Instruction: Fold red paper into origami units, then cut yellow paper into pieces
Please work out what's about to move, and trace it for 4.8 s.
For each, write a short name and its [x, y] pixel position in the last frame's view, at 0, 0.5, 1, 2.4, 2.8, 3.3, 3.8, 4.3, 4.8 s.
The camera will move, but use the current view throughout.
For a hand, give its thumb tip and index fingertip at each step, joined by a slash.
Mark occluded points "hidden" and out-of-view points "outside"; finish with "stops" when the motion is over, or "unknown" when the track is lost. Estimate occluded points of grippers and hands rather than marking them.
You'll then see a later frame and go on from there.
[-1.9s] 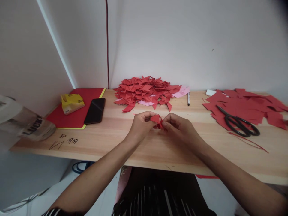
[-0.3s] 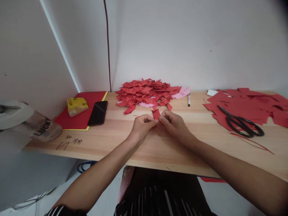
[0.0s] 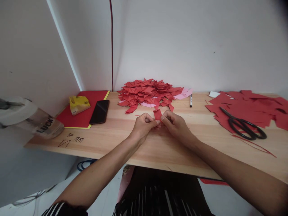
red paper origami piece: [158, 116] [158, 116] [160, 117] [161, 117] [162, 119] [167, 121] [167, 122] [166, 122] [163, 117]
left hand: [162, 121]/[152, 120] [163, 121]/[159, 126] [164, 122]/[161, 126] [161, 124]/[160, 128] [163, 126]/[162, 129] [166, 131]/[163, 132] [163, 127]/[163, 132] [167, 127]/[164, 131] [163, 124]/[163, 128]
right hand: [162, 117]/[164, 123] [163, 118]/[166, 124] [161, 119]/[165, 126] [161, 123]/[166, 127] [160, 122]/[164, 127] [159, 127]/[168, 128] [159, 122]/[166, 128] [159, 118]/[167, 127] [160, 122]/[163, 124]

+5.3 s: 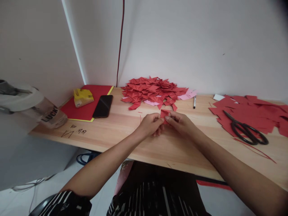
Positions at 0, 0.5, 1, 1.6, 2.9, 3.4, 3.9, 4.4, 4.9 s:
red paper origami piece: [165, 115] [163, 116] [161, 116] [161, 122] [164, 109] [164, 107] [165, 113] [167, 114] [169, 113]
left hand: [164, 121]/[163, 125] [166, 121]/[165, 125] [168, 118]/[164, 120] [165, 115]/[160, 120] [167, 102]/[163, 109] [164, 103]/[166, 107] [168, 112]/[168, 110] [170, 115]/[171, 112] [169, 115]/[169, 110]
right hand: [164, 117]/[169, 123] [166, 117]/[170, 124] [167, 117]/[169, 123] [166, 119]/[171, 127] [166, 114]/[164, 107] [171, 111]/[168, 107] [174, 118]/[172, 118] [175, 118]/[171, 118] [173, 114]/[172, 114]

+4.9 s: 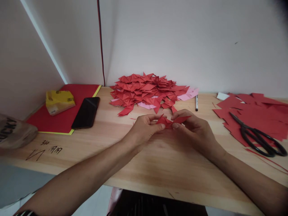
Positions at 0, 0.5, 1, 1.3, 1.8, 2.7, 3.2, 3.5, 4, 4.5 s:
left hand: [168, 126]/[168, 118] [167, 127]/[166, 117] [168, 127]/[168, 119] [168, 128]/[170, 122] [169, 127]/[166, 122] [175, 128]/[166, 123] [175, 128]/[168, 125] [177, 129]/[169, 124] [177, 129]/[168, 123] [177, 127]/[166, 118]
right hand: [174, 124]/[173, 124] [171, 123]/[170, 122] [170, 123]/[169, 122] [170, 123]/[169, 123] [169, 122]/[169, 124] [168, 122]/[173, 130] [169, 123]/[173, 134] [172, 128]/[172, 137] [170, 124]/[173, 134] [169, 122]/[172, 130]

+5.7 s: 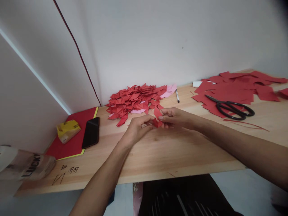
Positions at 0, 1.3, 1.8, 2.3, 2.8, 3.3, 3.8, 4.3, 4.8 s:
red paper origami piece: [157, 119] [153, 115] [153, 115] stops
left hand: [155, 127]/[159, 125] [157, 119]/[154, 117] [156, 118]/[153, 118] [155, 118]/[151, 118] [152, 116]/[149, 118] [152, 115]/[149, 118] [157, 118]/[153, 122] stops
right hand: [156, 120]/[161, 122] [155, 119]/[158, 120] [155, 122]/[157, 123] [154, 124]/[158, 125] [153, 125]/[158, 126] [153, 125]/[158, 126] [154, 124]/[157, 126] [154, 126]/[159, 129] [153, 126]/[158, 128]

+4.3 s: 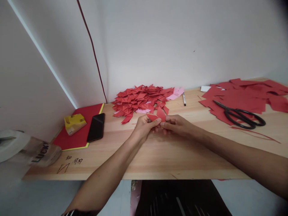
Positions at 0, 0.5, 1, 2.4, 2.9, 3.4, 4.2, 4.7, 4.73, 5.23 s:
left hand: [163, 119]/[159, 123] [162, 118]/[159, 122] [163, 119]/[158, 123] [162, 120]/[158, 122] [161, 119]/[157, 122] [161, 121]/[159, 124] [161, 121]/[157, 124] [155, 116]/[155, 114] [157, 119]/[157, 113] [163, 120]/[161, 117]
right hand: [159, 126]/[164, 130] [159, 126]/[163, 129] [159, 125]/[163, 129] [161, 126]/[166, 129] [160, 124]/[165, 128] [161, 121]/[168, 127] [161, 119]/[168, 128] [163, 117]/[170, 126] [163, 118]/[170, 126] [163, 119]/[168, 130]

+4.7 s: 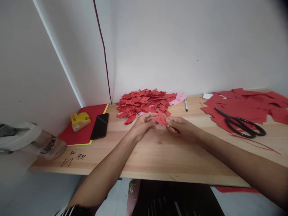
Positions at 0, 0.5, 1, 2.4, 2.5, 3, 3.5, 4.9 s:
red paper origami piece: [160, 119] [163, 118] [163, 118] [166, 120] [166, 121] [167, 120] [168, 120] [165, 120]
left hand: [159, 121]/[159, 116] [164, 122]/[163, 120] [165, 123]/[162, 124] [166, 129]/[160, 123] [166, 130]/[161, 123] [166, 128]/[163, 128] [164, 131]/[165, 133] [164, 127]/[160, 132]
right hand: [164, 121]/[171, 130] [165, 122]/[169, 133] [163, 124]/[162, 124] [163, 123]/[169, 129] [162, 124]/[167, 128] [164, 121]/[166, 125] [162, 125]/[167, 127] [162, 125]/[164, 126]

